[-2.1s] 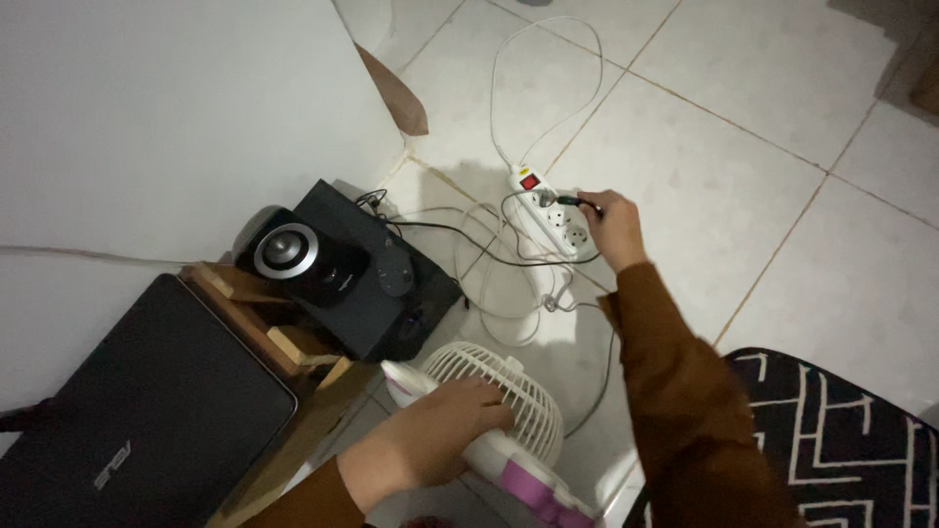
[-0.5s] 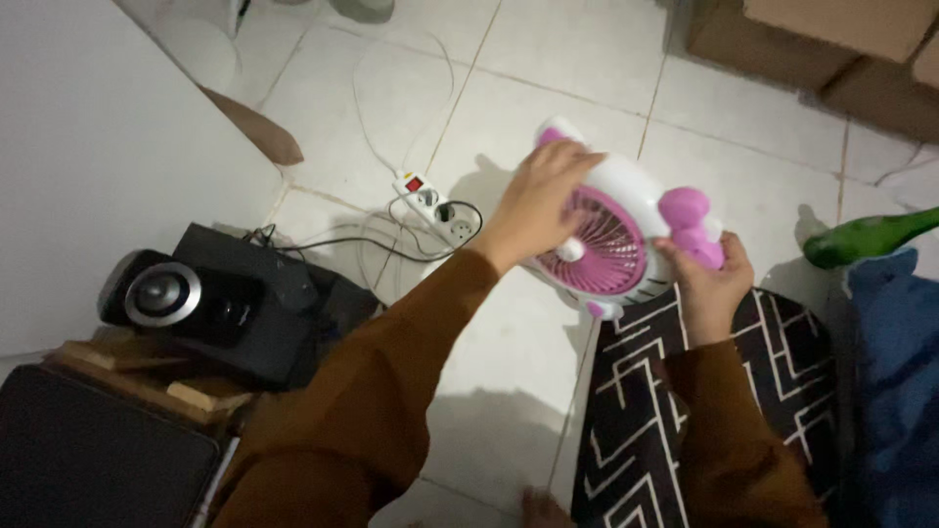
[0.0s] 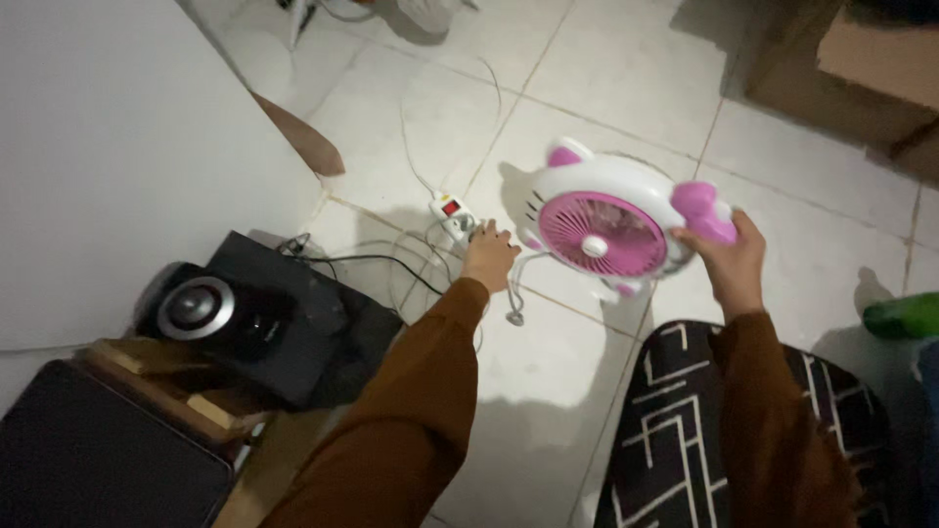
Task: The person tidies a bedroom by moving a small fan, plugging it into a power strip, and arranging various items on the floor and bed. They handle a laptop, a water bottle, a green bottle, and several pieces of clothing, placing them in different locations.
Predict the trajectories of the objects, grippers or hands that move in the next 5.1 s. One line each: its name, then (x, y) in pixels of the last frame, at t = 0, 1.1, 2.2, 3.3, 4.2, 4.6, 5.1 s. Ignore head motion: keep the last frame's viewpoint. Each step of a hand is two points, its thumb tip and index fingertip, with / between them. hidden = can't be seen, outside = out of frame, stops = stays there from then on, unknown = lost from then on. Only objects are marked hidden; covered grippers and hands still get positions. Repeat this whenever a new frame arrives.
pink and white cat-shaped fan: (609, 220) (532, 177) (500, 158) (511, 160) (506, 168) (519, 171) (518, 78)
black plug with cord: (472, 232) (352, 211) (331, 211) hidden hidden hidden (373, 245)
white power strip with cable: (467, 226) (330, 212) (326, 224) (326, 250) (338, 254) (345, 264) (364, 246)
left hand: (504, 275)/(515, 246) (397, 208)/(380, 202) (330, 142)/(273, 118) (380, 152)/(365, 129) (396, 189)/(404, 185) (391, 225)/(364, 221) (419, 246)/(399, 236)
right hand: (677, 226)/(712, 206) (583, 170)/(600, 104) (545, 153)/(566, 87) (562, 147)/(574, 82) (562, 156)/(567, 88) (555, 127)/(558, 69) (552, 34)/outside

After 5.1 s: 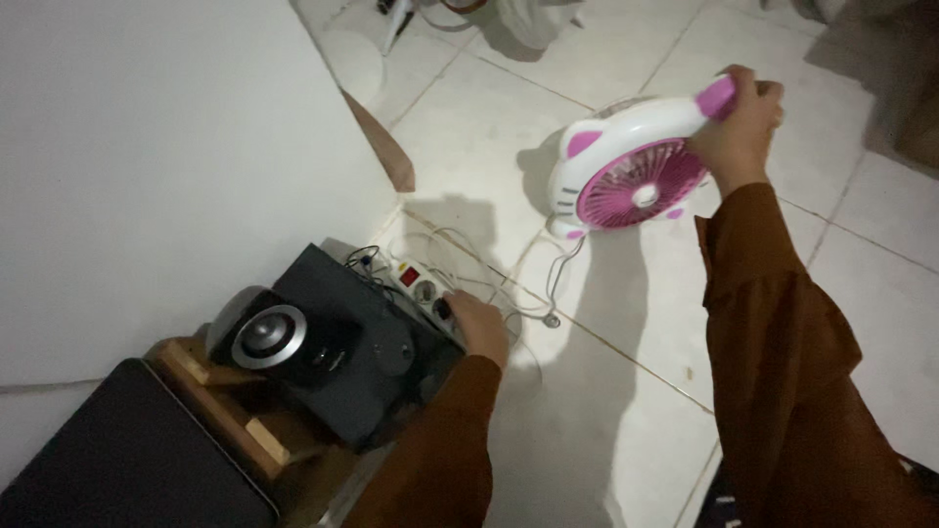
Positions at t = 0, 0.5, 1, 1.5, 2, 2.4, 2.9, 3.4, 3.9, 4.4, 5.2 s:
pink and white cat-shaped fan: (634, 166) (479, 177) (515, 171) (518, 163) (474, 155) (575, 203) stops
black plug with cord: (442, 308) (459, 288) stops
white power strip with cable: (431, 298) (437, 296) (452, 280) (449, 276) (433, 279) (520, 290) stops
left hand: (488, 318)/(470, 301) (520, 344)/(518, 318) (525, 350)/(523, 314) (527, 355)/(524, 325) (525, 345)/(511, 322) (582, 399)/(598, 380) (613, 401)/(613, 392) (630, 261)/(619, 237) (766, 471)/(746, 434) outside outside/(920, 421)
right hand: (688, 136)/(716, 77) (520, 133)/(515, 74) (467, 250)/(547, 215) (499, 231)/(559, 177) (489, 258)/(513, 213) (616, 485)/(614, 474) outside outside outside outside outside

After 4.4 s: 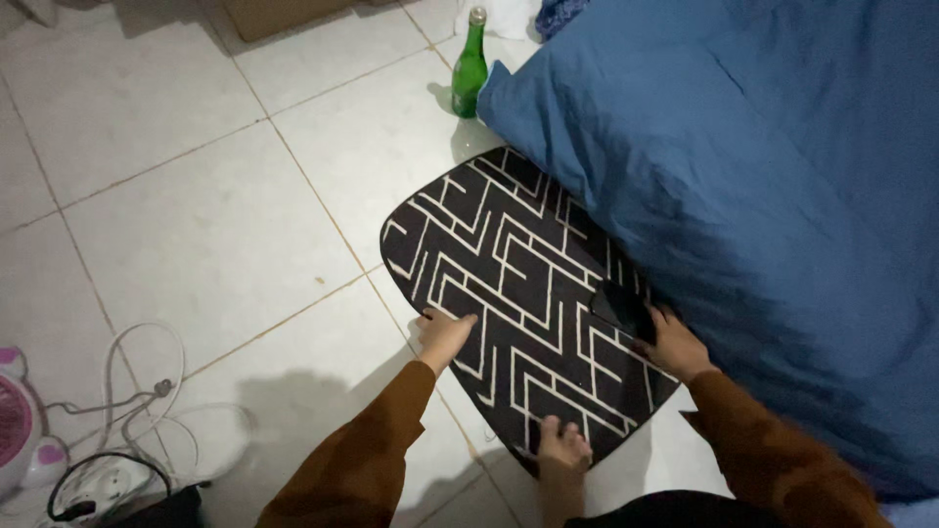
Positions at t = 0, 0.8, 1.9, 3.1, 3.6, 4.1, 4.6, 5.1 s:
black smartphone: (624, 311) (499, 307) hidden hidden hidden hidden hidden hidden
white tissue: (506, 18) (506, 18) (506, 18) (382, 54) (339, 89) (322, 83) (285, 103) (395, 53)
blue patterned and black clothes bundle: (558, 15) (558, 15) (558, 15) (558, 15) outside outside outside outside
left hand: (475, 318)/(425, 309) (274, 295)/(277, 275) outside (326, 35)/(312, 20) (314, 51)/(329, 52) (293, 41)/(302, 40) (263, 38)/(272, 46) outside
right hand: (638, 343)/(651, 299) (477, 319)/(502, 274) outside (374, 75)/(372, 72) outside (439, 48)/(434, 37) outside outside

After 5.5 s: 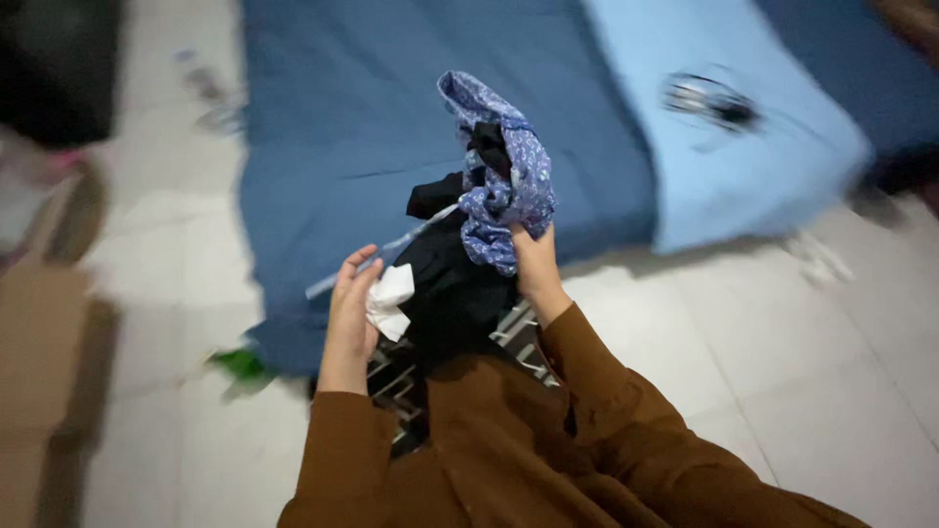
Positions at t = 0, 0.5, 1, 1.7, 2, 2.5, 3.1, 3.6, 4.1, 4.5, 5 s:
white tissue: (389, 301) (717, 269) (838, 251) (814, 285) hidden hidden hidden hidden hidden hidden hidden
blue patterned and black clothes bundle: (484, 205) (840, 288) outside outside stops
green glass bottle: (239, 365) (239, 365) (239, 365) (239, 365) (239, 365) (239, 365) (239, 365) (163, 391) (108, 439) (40, 321) outside
left hand: (375, 266)/(372, 249) (660, 260)/(661, 239) (766, 260)/(768, 251) (605, 268)/(598, 263) (441, 312)/(430, 309) (419, 384)/(384, 391) (180, 375)/(98, 402) (154, 379)/(127, 385) (125, 436)/(95, 450) (36, 345)/(33, 342) unknown
right hand: (511, 220)/(518, 203) (774, 306)/(797, 286) outside (795, 280)/(781, 280) (780, 238)/(780, 240) (561, 347)/(576, 349) (582, 301)/(590, 288) (513, 287)/(507, 279) (391, 301)/(383, 297) (243, 340)/(218, 292) outside

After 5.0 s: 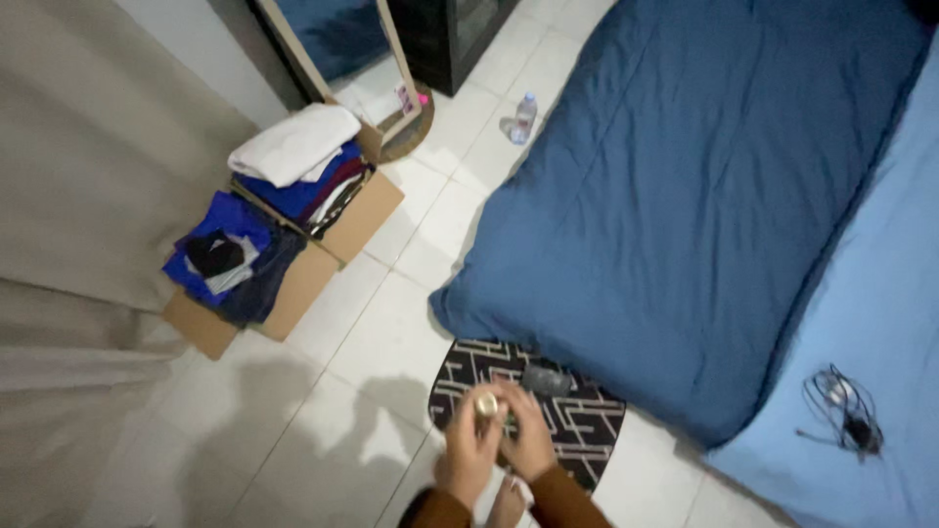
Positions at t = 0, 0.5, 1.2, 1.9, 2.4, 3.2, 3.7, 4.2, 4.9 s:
green glass bottle: (493, 411) (442, 270) (445, 208) (448, 220) (547, 159) (596, 410) outside outside outside
clear plastic water bottle: (522, 119) (522, 119) (522, 119) (496, 227) (581, 187) (591, 446) outside outside outside
left hand: (504, 408)/(494, 388) (444, 243)/(445, 245) (441, 180)/(442, 190) (453, 188)/(447, 184) (585, 142)/(599, 114) (585, 447)/(620, 461) outside outside outside
right hand: (489, 420)/(490, 383) (449, 286)/(444, 240) (507, 208)/(508, 199) (495, 210)/(490, 204) (593, 143)/(616, 124) (596, 441)/(621, 463) outside outside outside

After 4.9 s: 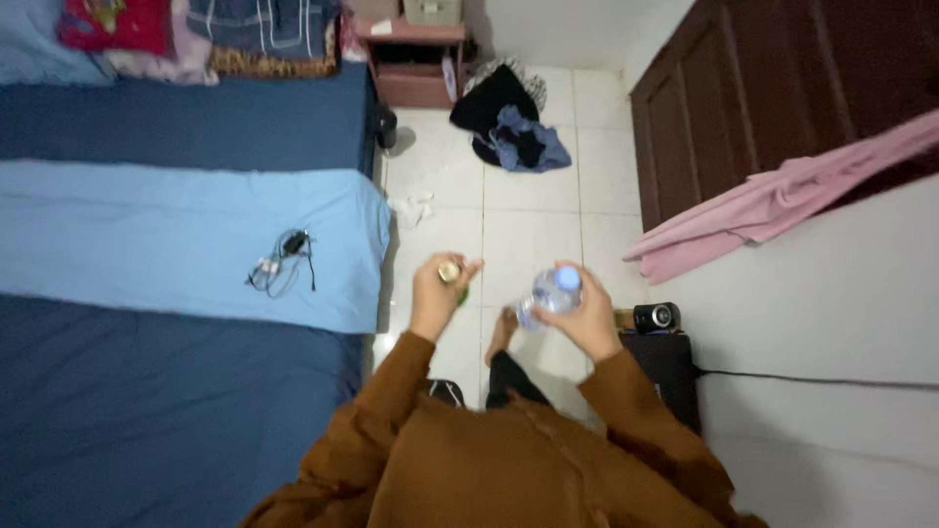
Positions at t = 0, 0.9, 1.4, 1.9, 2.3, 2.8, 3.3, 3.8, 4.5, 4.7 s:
green glass bottle: (453, 283) (417, 135) (411, 121) (423, 149) (427, 166) (428, 173) hidden hidden (443, 162) (443, 162)
clear plastic water bottle: (552, 295) (463, 101) (437, 95) (436, 136) (437, 153) (451, 149) stops
left hand: (479, 268)/(460, 276) (416, 138)/(415, 136) (415, 131)/(411, 128) (422, 154)/(420, 154) (423, 167)/(421, 166) (421, 175)/(416, 175) (422, 38)/(407, 49) (423, 18)/(411, 18) (418, 84)/(409, 83) (387, 142)/(380, 140)
right hand: (534, 313)/(557, 269) (462, 112)/(461, 76) (442, 103)/(433, 77) (442, 143)/(430, 124) (441, 158)/(431, 136) (481, 78)/(486, 70) (480, 70)/(484, 65) (481, 62)/(485, 58) (481, 67)/(483, 63) (477, 88)/(483, 77)

